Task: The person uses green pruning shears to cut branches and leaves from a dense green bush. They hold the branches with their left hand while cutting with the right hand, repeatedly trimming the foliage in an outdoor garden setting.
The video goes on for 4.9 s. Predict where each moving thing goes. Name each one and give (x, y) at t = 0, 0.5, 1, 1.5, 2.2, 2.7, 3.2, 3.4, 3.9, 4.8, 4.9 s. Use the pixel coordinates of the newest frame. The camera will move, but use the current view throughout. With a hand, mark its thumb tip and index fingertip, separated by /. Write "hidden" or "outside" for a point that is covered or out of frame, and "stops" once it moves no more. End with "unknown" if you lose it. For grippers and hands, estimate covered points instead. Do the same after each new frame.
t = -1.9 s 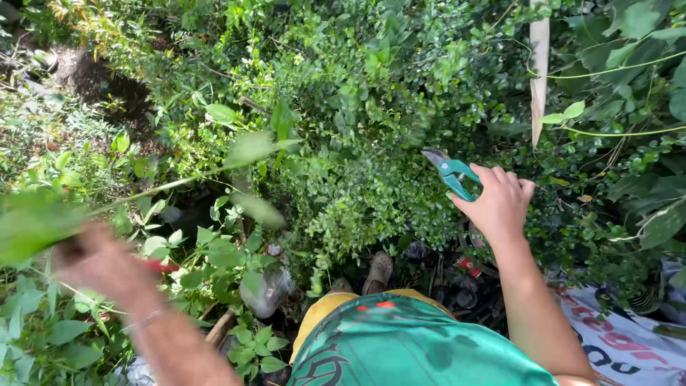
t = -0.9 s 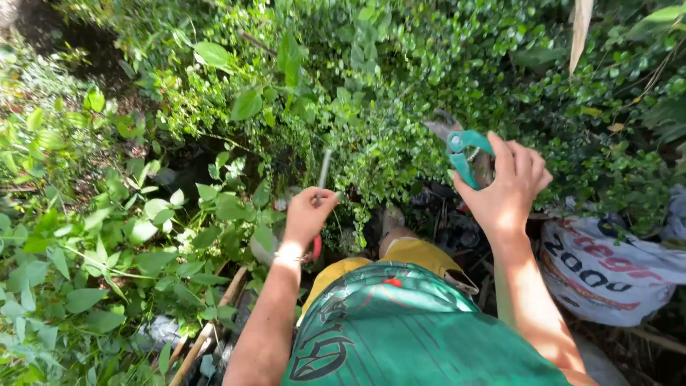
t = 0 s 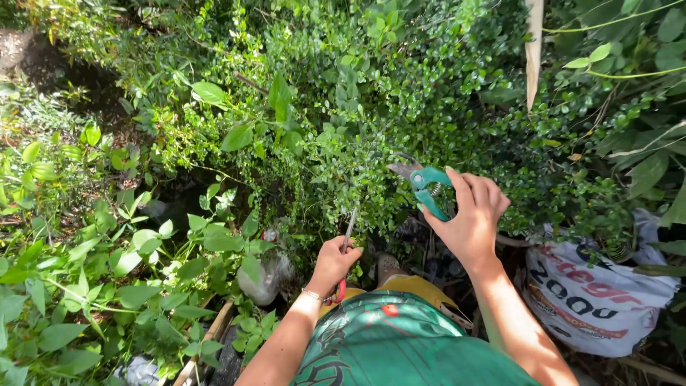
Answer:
green pruning shears: (423, 182) (436, 182) (391, 203) (400, 171) (363, 195) (365, 202) (370, 211) (370, 213) (376, 213) (413, 232) (401, 225)
red-handled scissors: (345, 247) (316, 223) (297, 199) (282, 187) (292, 195) (307, 200) (315, 195) (317, 197) (322, 201) (334, 196) (336, 200)
left hand: (359, 250)/(353, 247) (330, 222)/(327, 225) (311, 197)/(312, 192) (299, 184)/(300, 181) (311, 194)/(310, 195) (319, 205)/(319, 206) (330, 198)/(326, 201) (332, 201)/(329, 204) (335, 206)/(336, 206) (345, 183)/(344, 191) (348, 187)/(350, 194)
right hand: (427, 210)/(449, 172) (432, 212)/(460, 173) (408, 203)/(384, 211) (423, 171)/(393, 188) (376, 194)/(362, 211) (371, 204)/(367, 216) (372, 215)/(369, 223) (374, 216)/(364, 226) (382, 216)/(371, 226) (418, 244)/(407, 239) (409, 237)/(399, 235)

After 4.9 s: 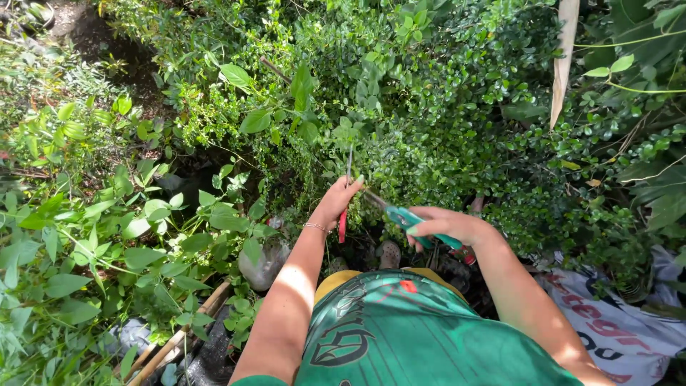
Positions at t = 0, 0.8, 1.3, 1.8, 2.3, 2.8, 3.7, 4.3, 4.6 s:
green pruning shears: (407, 220) (422, 207) (417, 173) (409, 161) (417, 184) (419, 216) (411, 203) (413, 211) (415, 209)
red-handled scissors: (346, 191) (350, 188) (338, 156) (337, 151) (305, 158) (331, 187) (359, 201) stops
left hand: (360, 179)/(360, 187) (369, 190)/(363, 182) (357, 159)/(354, 151) (355, 156)/(354, 148) (322, 151)/(323, 155) (344, 183)/(350, 172) (374, 198)/(370, 196) (379, 197)/(379, 198) (371, 195)/(371, 196)
right hand: (414, 231)/(405, 230) (421, 217)/(419, 211) (421, 178)/(417, 184) (409, 164)/(405, 171) (425, 188)/(420, 197) (441, 222)/(413, 228) (411, 199)/(413, 220) (415, 208)/(412, 228) (416, 207)/(412, 224)

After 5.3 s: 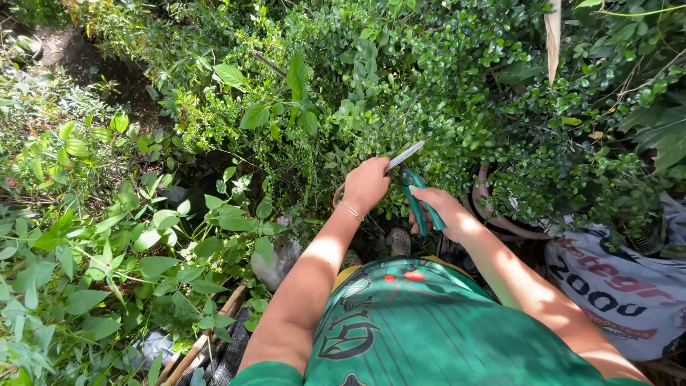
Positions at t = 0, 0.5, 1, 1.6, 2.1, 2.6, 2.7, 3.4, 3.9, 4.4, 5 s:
green pruning shears: (414, 188) (416, 187) (416, 183) (414, 185) (419, 197) (412, 158) (410, 163) (405, 162) (403, 168) (438, 153) (434, 186)
red-handled scissors: (386, 168) (386, 167) (385, 166) (367, 155) (358, 136) (367, 135) (366, 134) (368, 140) (359, 140) (310, 110) (319, 175)
left hand: (387, 175)/(385, 170) (391, 169)/(385, 168) (391, 171)/(384, 169) (375, 155)/(367, 159) (358, 139)/(356, 136) (374, 144)/(370, 139) (373, 143)/(370, 138) (378, 147)/(374, 143) (366, 146)/(366, 145) (325, 107)/(329, 111) (338, 160)/(340, 162)
right hand: (417, 192)/(409, 204) (417, 190)/(412, 202) (422, 185)/(411, 199) (421, 190)/(409, 206) (433, 195)/(414, 212) (421, 145)/(403, 175) (418, 153)/(403, 182) (404, 159)/(402, 176) (410, 172)/(402, 184) (450, 157)/(427, 172) (443, 193)/(433, 199)

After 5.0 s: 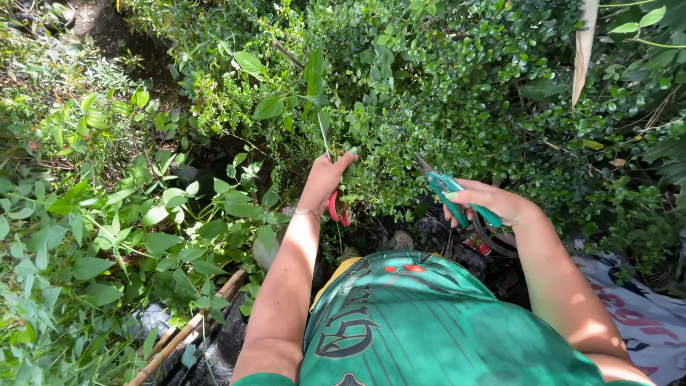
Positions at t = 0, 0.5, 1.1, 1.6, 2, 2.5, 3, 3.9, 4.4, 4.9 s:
green pruning shears: (445, 188) (439, 206) (425, 180) (431, 173) (424, 174) (448, 198) (448, 189) (446, 160) (447, 133) (453, 121)
red-handled scissors: (331, 166) (316, 192) (362, 171) (362, 162) (359, 164) (331, 149) (343, 141) (368, 129) (371, 115) (376, 95)
bunch of small-leaved sprigs: hidden hidden (380, 180) (377, 176) (372, 181) (353, 166) (363, 138) (384, 127) (387, 116) (389, 89)
left hand: (351, 153)/(353, 156) (334, 182)/(333, 182) (386, 158)/(387, 165) (384, 162)/(385, 155) (379, 168)/(380, 164) (360, 142)/(364, 132) (364, 115)/(364, 101) (387, 107)/(391, 91) (387, 85)/(390, 68) (399, 79)/(400, 70)
right hand: (453, 196)/(443, 201) (440, 215)/(438, 211) (414, 173)/(414, 180) (417, 164)/(415, 172) (420, 175)/(417, 181) (456, 216)/(432, 200) (441, 215)/(452, 167) (445, 191)/(456, 150) (446, 166)/(457, 119) (450, 139)/(451, 114)

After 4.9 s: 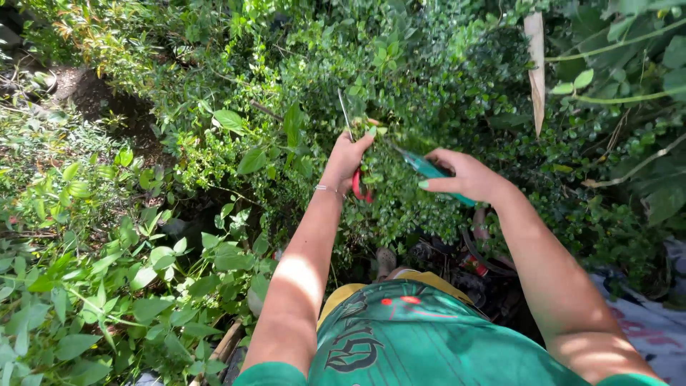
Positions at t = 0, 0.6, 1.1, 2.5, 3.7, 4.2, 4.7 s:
green pruning shears: (427, 169) (394, 159) (398, 152) (468, 119) (443, 148) (401, 178) (440, 176)
red-handled scissors: (353, 148) (353, 145) (347, 122) (352, 106) (356, 145) (356, 148) (350, 142)
bunch of small-leaved sprigs: (364, 142) (366, 140) (362, 123) (366, 126) (357, 138) (356, 139) (350, 145)
left hand: (373, 133)/(373, 123) (356, 121)/(367, 109) (350, 94)/(377, 94) (356, 75)/(374, 89) (367, 90)/(381, 109) (377, 95)/(389, 109) (366, 88)/(383, 99)
right hand: (426, 186)/(425, 162) (393, 185)/(403, 155) (392, 172)/(392, 159) (454, 174)/(439, 112) (452, 188)/(440, 115) (434, 205)/(407, 137) (456, 211)/(425, 146)

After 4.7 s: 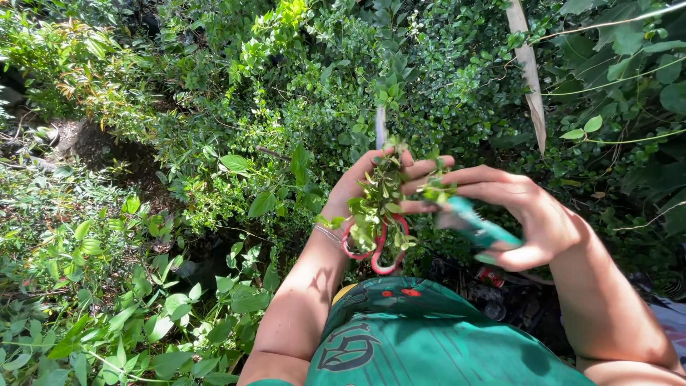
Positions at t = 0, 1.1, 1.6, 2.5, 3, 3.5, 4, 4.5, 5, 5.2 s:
green pruning shears: (472, 223) (466, 151) (448, 211) (431, 205) (432, 209) (410, 204) (409, 219) (414, 208) (416, 215) (413, 207)
red-handled scissors: (378, 198) (321, 194) (345, 221) (380, 221) (379, 218) (367, 220) (342, 206) (365, 185) (372, 191) (373, 190)
bunch of small-leaved sprigs: (379, 200) (340, 205) (358, 227) (389, 229) (390, 228) (379, 226) (357, 222) hidden hidden hidden
left hand: (388, 145)/(408, 156) (330, 165)/(332, 174) (371, 204)/(370, 204) (406, 215)/(388, 216) (404, 214)/(385, 214) (385, 214)/(376, 212) (362, 204)/(363, 205) (369, 194)/(367, 174) (380, 203)/(378, 189) (384, 203)/(383, 194)
right hand: (492, 257)/(453, 195) (486, 171)/(438, 166) (448, 211)/(451, 223) (431, 203)/(429, 219) (434, 205)/(433, 223) (418, 200)/(405, 216) (419, 218)/(406, 233) (426, 196)/(405, 225) (425, 204)/(412, 231) (421, 198)/(404, 223)

